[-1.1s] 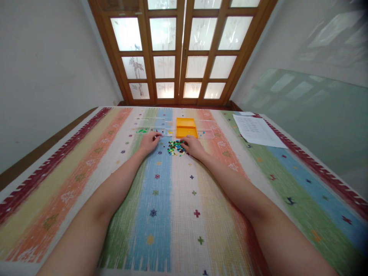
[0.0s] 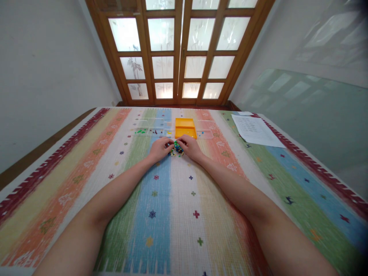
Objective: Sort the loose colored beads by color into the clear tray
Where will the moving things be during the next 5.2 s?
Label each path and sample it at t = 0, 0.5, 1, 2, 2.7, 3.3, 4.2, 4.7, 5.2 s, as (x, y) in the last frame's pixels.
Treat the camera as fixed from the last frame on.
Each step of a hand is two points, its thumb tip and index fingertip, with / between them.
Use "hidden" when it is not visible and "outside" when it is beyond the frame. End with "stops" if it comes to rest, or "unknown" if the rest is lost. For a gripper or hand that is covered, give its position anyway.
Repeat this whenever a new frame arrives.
green bead: (173, 144) (166, 142) (142, 131) (141, 131) (144, 131) hidden hidden hidden hidden
blue bead: hidden hidden (182, 148) (188, 138) (203, 131) (202, 135) hidden hidden hidden
dark bead: hidden hidden hidden hidden hidden (163, 144) (159, 138) (150, 131) (155, 133)
left hand: (174, 145)/(174, 145) (167, 142)/(167, 143) (144, 131)/(145, 133) (141, 133)/(143, 132) (144, 134)/(147, 133) (162, 145)/(164, 145) (158, 141)/(160, 140) (150, 133)/(151, 131) (155, 137)/(157, 134)
right hand: (178, 142)/(177, 144) (183, 145)/(182, 147) (183, 150)/(183, 152) (187, 141)/(189, 144) (204, 130)/(205, 133) (188, 138)/(188, 141) (181, 146)/(185, 150) stops

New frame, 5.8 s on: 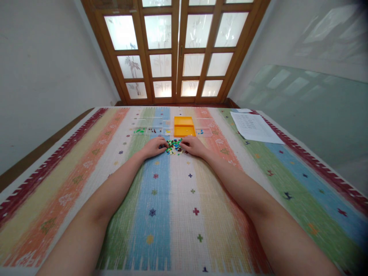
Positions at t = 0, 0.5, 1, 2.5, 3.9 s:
dark bead: (167, 146) (157, 133) (150, 129) hidden hidden
left hand: (166, 149)/(169, 149) (157, 134)/(158, 133) (150, 129)/(151, 130) (156, 135)/(158, 134) (166, 152)/(168, 150)
right hand: (180, 145)/(183, 149) (180, 145)/(183, 148) (180, 145)/(184, 148) (175, 148)/(175, 149) (180, 140)/(178, 141)

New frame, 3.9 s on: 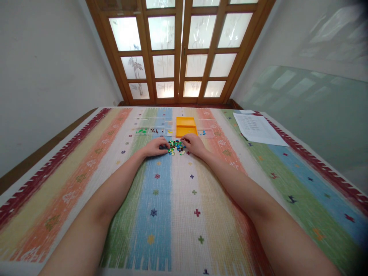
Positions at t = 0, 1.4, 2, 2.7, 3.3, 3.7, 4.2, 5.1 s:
green bead: (169, 149) (141, 129) hidden hidden hidden hidden hidden hidden
green bead: hidden hidden hidden (169, 148) (147, 130) (143, 130) hidden hidden
left hand: (168, 152)/(170, 150) (140, 132)/(141, 127) (164, 144)/(166, 144) (169, 150)/(170, 150) (148, 130)/(147, 130) (142, 129)/(140, 127) (157, 137)/(160, 136) (172, 150)/(173, 151)

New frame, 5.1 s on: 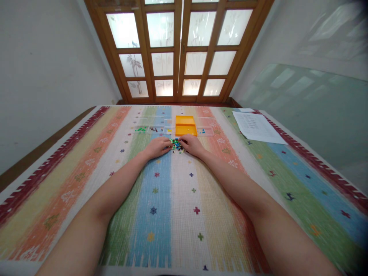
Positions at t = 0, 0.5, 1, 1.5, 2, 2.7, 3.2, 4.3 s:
blue bead: hidden hidden (176, 143) (180, 138) (198, 130) hidden hidden hidden
white bead: hidden hidden hidden hidden hidden (181, 149) (188, 133) (185, 132)
left hand: (171, 149)/(172, 149) (172, 149)/(172, 150) (173, 145)/(172, 145) (173, 146)/(174, 145) (175, 153)/(176, 153) (174, 150)/(172, 150) (173, 147)/(174, 148) (180, 154)/(181, 153)
right hand: (179, 142)/(177, 143) (179, 142)/(178, 143) (176, 145)/(175, 145) (180, 139)/(180, 141) (194, 131)/(192, 128) (186, 153)/(182, 153) (189, 134)/(188, 134) (187, 138)/(183, 139)

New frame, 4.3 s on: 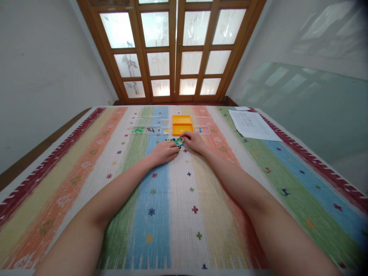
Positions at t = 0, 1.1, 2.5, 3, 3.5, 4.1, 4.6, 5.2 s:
green bead: (178, 149) (148, 129) hidden hidden hidden hidden hidden hidden
green bead: hidden hidden hidden hidden (171, 153) (153, 132) (140, 128) hidden
left hand: (177, 154)/(179, 153) (148, 130)/(149, 130) (164, 144)/(166, 144) (167, 148)/(169, 148) (171, 156)/(172, 155) (154, 134)/(155, 134) (141, 130)/(140, 125) (163, 148)/(165, 148)
right hand: (184, 138)/(180, 138) (184, 142)/(182, 143) (177, 145)/(174, 145) (177, 143)/(175, 143) (181, 140)/(178, 140) stops

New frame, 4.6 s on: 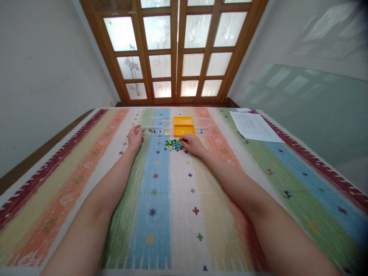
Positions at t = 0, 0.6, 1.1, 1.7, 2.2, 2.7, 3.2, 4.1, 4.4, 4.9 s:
dark bead: hidden (166, 147) (162, 139) (151, 130) hidden hidden hidden hidden hidden hidden
dark bead: hidden hidden hidden hidden hidden (165, 143) (161, 138) (154, 132) hidden hidden
left hand: (142, 131)/(141, 126) (164, 149)/(167, 149) (161, 141)/(163, 141) (152, 133)/(152, 127) (164, 145)/(167, 144) (165, 145)/(166, 146) (160, 140)/(162, 139) (153, 135)/(155, 130) (155, 135)/(156, 129) (164, 142)/(168, 141)

